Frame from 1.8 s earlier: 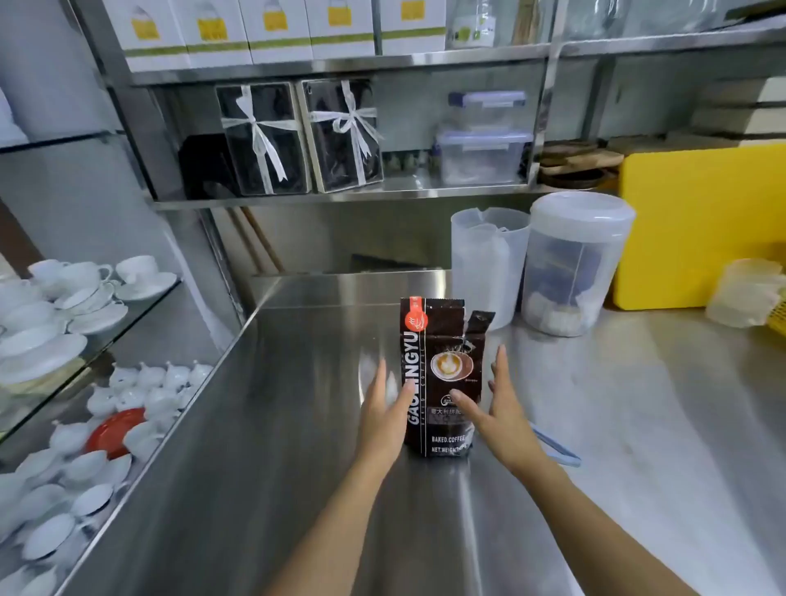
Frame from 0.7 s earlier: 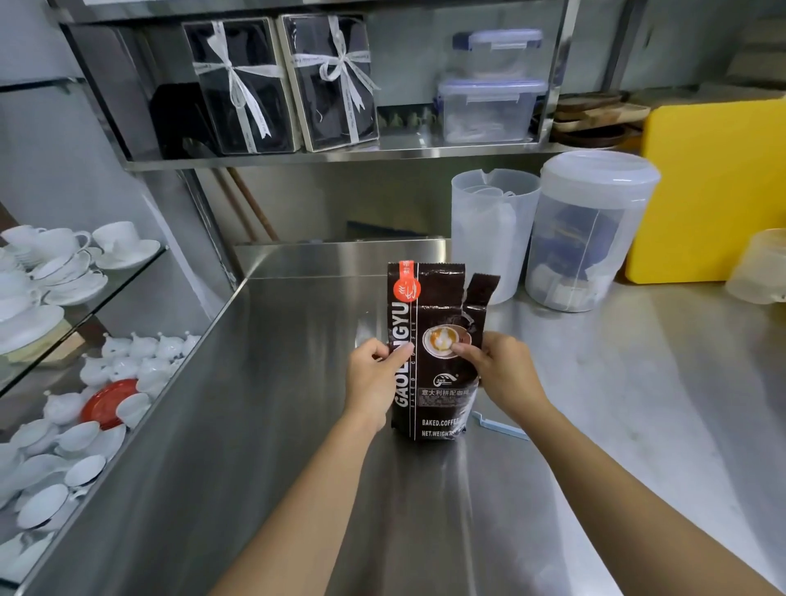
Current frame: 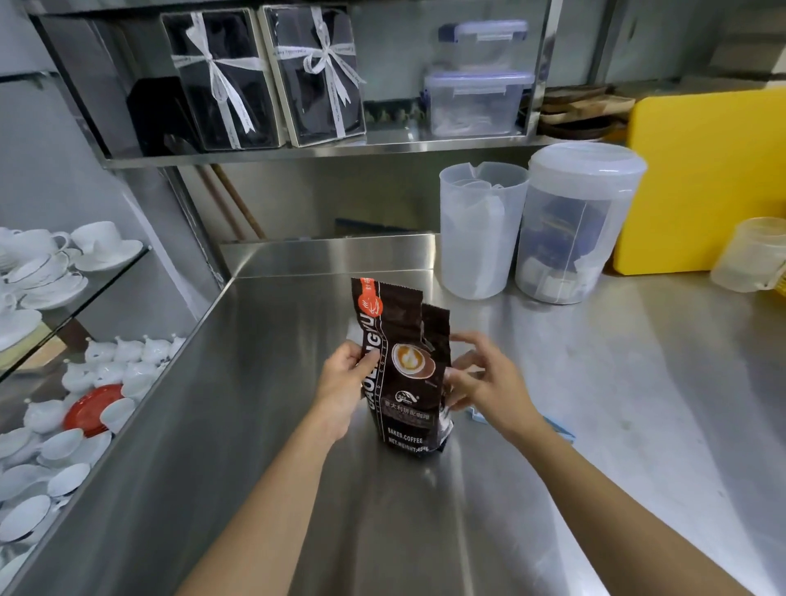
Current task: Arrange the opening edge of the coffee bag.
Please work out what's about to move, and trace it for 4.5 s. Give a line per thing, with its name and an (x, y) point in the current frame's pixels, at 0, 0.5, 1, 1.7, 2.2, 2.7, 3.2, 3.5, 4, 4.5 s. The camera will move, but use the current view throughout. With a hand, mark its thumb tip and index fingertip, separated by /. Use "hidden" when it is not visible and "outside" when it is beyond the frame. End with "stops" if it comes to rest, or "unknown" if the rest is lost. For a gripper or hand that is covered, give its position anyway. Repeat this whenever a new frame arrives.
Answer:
dark brown coffee bag: (407, 369) (386, 358) (375, 362) (369, 342) (400, 348) (397, 343) (399, 352) (404, 354) (410, 357) (414, 358)
left hand: (378, 351)/(373, 362) (415, 387)/(390, 376) (360, 335)/(355, 360) (415, 333)/(408, 355) (365, 303)/(372, 291) (363, 296)/(367, 271) (361, 303)/(364, 292) (352, 308)/(372, 310) (398, 305)/(399, 301) (402, 304)/(402, 304)
right hand: (443, 369)/(446, 343) (419, 353)/(438, 373) (388, 333)/(406, 355) (419, 332)/(409, 330) (443, 319)/(436, 305) (438, 310)/(438, 300) (437, 304)/(435, 293) (449, 312)/(435, 299) (439, 309)/(437, 292) (433, 299)/(434, 302)

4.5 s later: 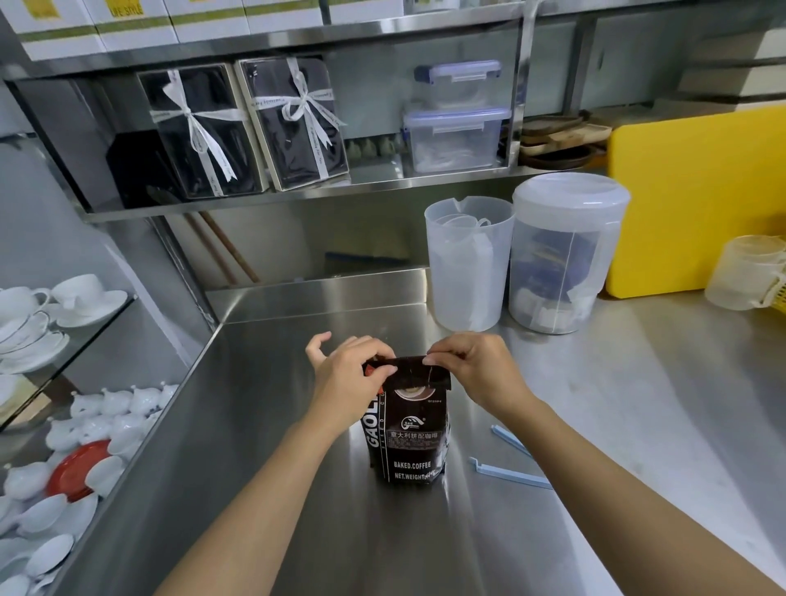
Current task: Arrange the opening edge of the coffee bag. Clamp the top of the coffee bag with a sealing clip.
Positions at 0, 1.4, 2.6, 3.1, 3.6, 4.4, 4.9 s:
light blue sealing clip: (516, 462) (516, 462) (516, 462) (516, 462) (521, 458) (525, 366) (510, 355)
left hand: (394, 359)/(393, 361) (348, 362)/(351, 366) (417, 360)/(419, 355) (419, 364)/(425, 359) (419, 365)/(425, 359) (420, 357)/(426, 351) (419, 351)/(423, 344)
right hand: (425, 353)/(426, 356) (425, 356)/(428, 361) (440, 382)/(437, 371) (469, 378)/(468, 366) (544, 486)/(539, 473) (519, 387)/(526, 395) (529, 391)/(534, 382)

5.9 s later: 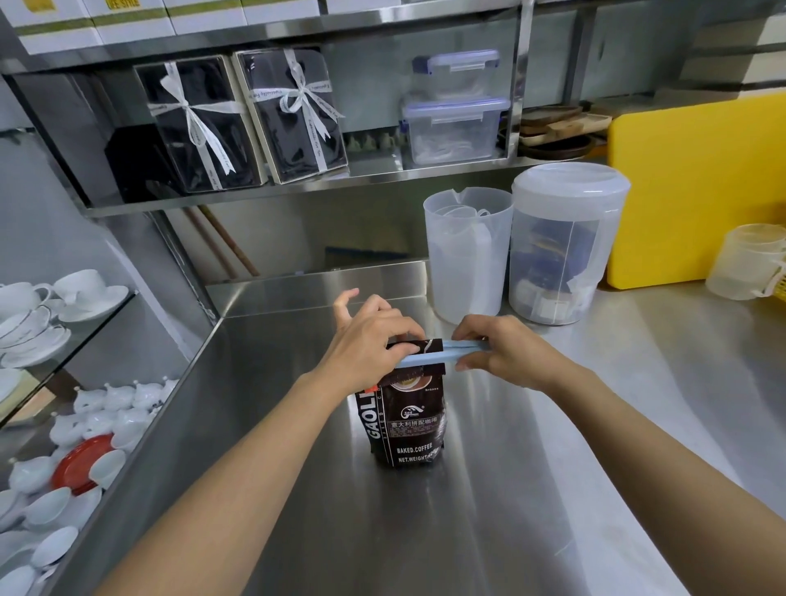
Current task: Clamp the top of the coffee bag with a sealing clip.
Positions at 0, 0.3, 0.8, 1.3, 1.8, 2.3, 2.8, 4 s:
dark brown coffee bag: (404, 407) (404, 409) (403, 409) (406, 410) (398, 405) (396, 411) stops
light blue sealing clip: (440, 355) (423, 361) (406, 364) (409, 363) (382, 364) (371, 371) (366, 378) (378, 374)
left hand: (416, 332)/(423, 330) (417, 337)/(425, 336) (416, 340)/(424, 339) (425, 341)/(432, 336) (358, 368)/(350, 352) (358, 369)/(349, 356) (353, 376)/(347, 366) (350, 375)/(346, 369)
right hand: (455, 365)/(452, 346) (435, 368)/(427, 345) (416, 379)/(426, 323) (408, 376)/(419, 325) (407, 370)/(414, 336) (367, 374)/(377, 358) (367, 378)/(372, 363) (391, 372)/(397, 351)

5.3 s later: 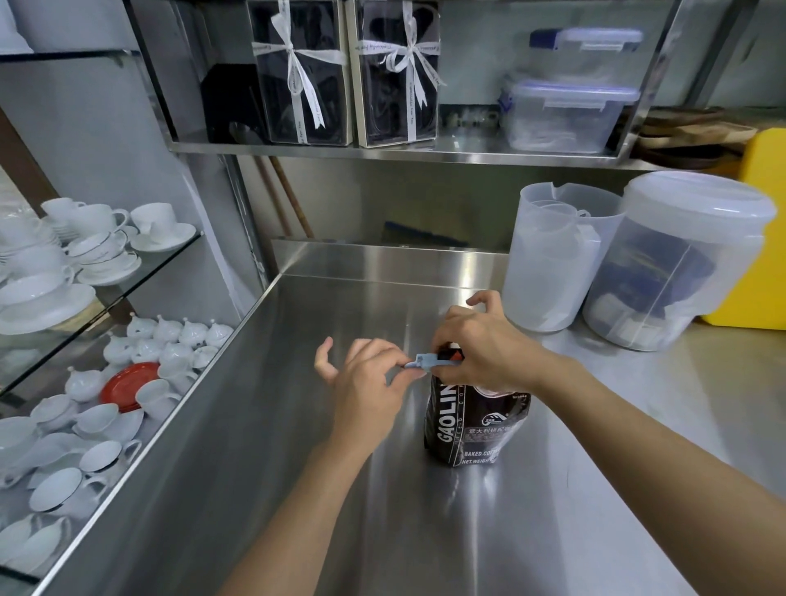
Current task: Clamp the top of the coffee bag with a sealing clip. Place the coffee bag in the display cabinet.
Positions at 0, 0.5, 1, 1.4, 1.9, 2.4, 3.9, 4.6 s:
dark brown coffee bag: (474, 409) (478, 412) (483, 399) (479, 392) (466, 385) (166, 422) hidden hidden
light blue sealing clip: (436, 361) (435, 359) (477, 352) (474, 342) (455, 331) (108, 316) hidden hidden
left hand: (425, 361)/(414, 367) (416, 378)/(420, 391) (426, 361)/(430, 352) (477, 415)/(435, 362) (464, 410)/(439, 380) (178, 470)/(124, 434) unknown
right hand: (426, 358)/(434, 351) (426, 355)/(435, 351) (513, 342)/(514, 274) (482, 438)/(494, 360) (465, 434)/(485, 377) (199, 505)/(220, 382) unknown

